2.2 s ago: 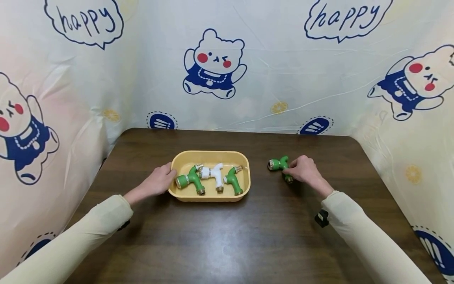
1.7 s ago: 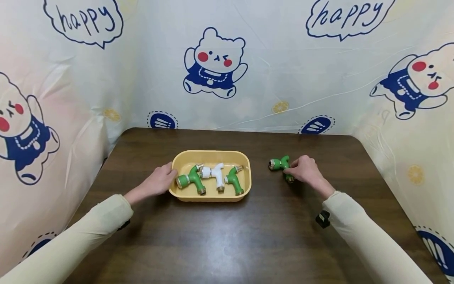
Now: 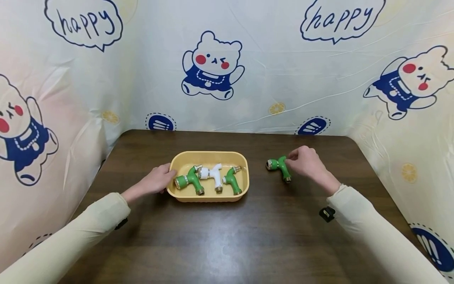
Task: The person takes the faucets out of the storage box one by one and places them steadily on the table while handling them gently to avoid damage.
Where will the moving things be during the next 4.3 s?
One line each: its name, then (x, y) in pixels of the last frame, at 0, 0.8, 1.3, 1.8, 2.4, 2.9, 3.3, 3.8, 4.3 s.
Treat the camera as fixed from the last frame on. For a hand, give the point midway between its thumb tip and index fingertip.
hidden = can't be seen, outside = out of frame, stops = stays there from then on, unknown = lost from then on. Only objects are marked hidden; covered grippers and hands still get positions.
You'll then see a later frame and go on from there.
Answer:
right hand: (280, 160) (269, 157) (260, 158) (250, 158) (237, 162) (234, 163) (236, 164) (235, 166) (233, 167)

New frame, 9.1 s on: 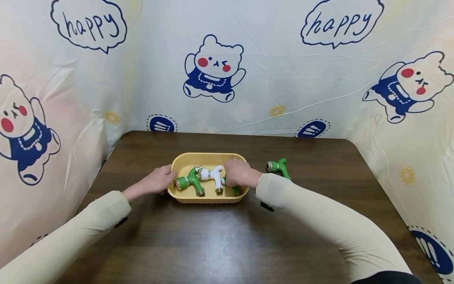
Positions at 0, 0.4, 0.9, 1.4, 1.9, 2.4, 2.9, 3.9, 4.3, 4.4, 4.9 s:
green faucet with white tip: (232, 183) (232, 183) (232, 183) (232, 182) (232, 180) (231, 178) (231, 176) (231, 173) stops
right hand: (224, 181) (223, 181) (224, 181) (224, 181) (225, 179) (226, 176) (226, 174) stops

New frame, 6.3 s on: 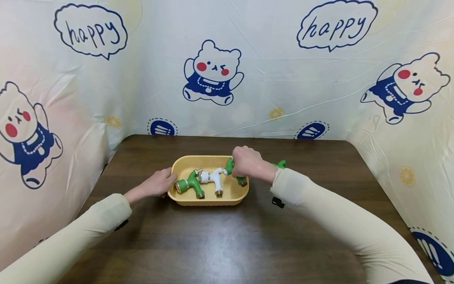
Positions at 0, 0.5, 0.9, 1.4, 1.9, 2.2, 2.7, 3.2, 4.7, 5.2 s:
green faucet with white tip: (234, 169) (237, 169) (238, 169) (240, 167) (242, 166) (244, 166) (246, 166) (248, 167) (257, 169) (259, 170)
right hand: (231, 171) (234, 172) (236, 172) (237, 171) (239, 171) (241, 170) (243, 172) (245, 173) (253, 175) (256, 177)

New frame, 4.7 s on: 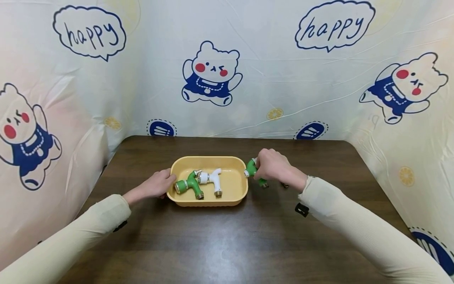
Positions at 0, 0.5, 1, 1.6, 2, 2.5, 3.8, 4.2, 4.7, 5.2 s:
green faucet with white tip: (256, 170) (259, 171) (263, 173) (266, 173) (269, 174) (272, 176) (276, 183) (277, 185) (279, 187) (281, 190)
right hand: (253, 175) (255, 178) (259, 180) (262, 181) (263, 181) (265, 183) (271, 191) (271, 192) (274, 195) (276, 199)

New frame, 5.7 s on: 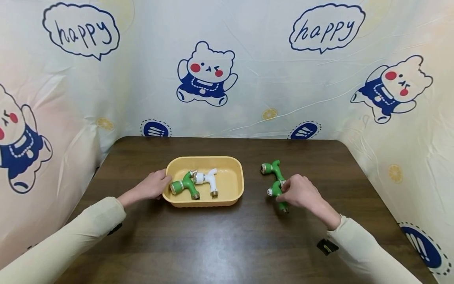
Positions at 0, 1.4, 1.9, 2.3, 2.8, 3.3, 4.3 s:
green faucet with white tip: (279, 192) (278, 202) stops
right hand: (273, 199) (274, 209) stops

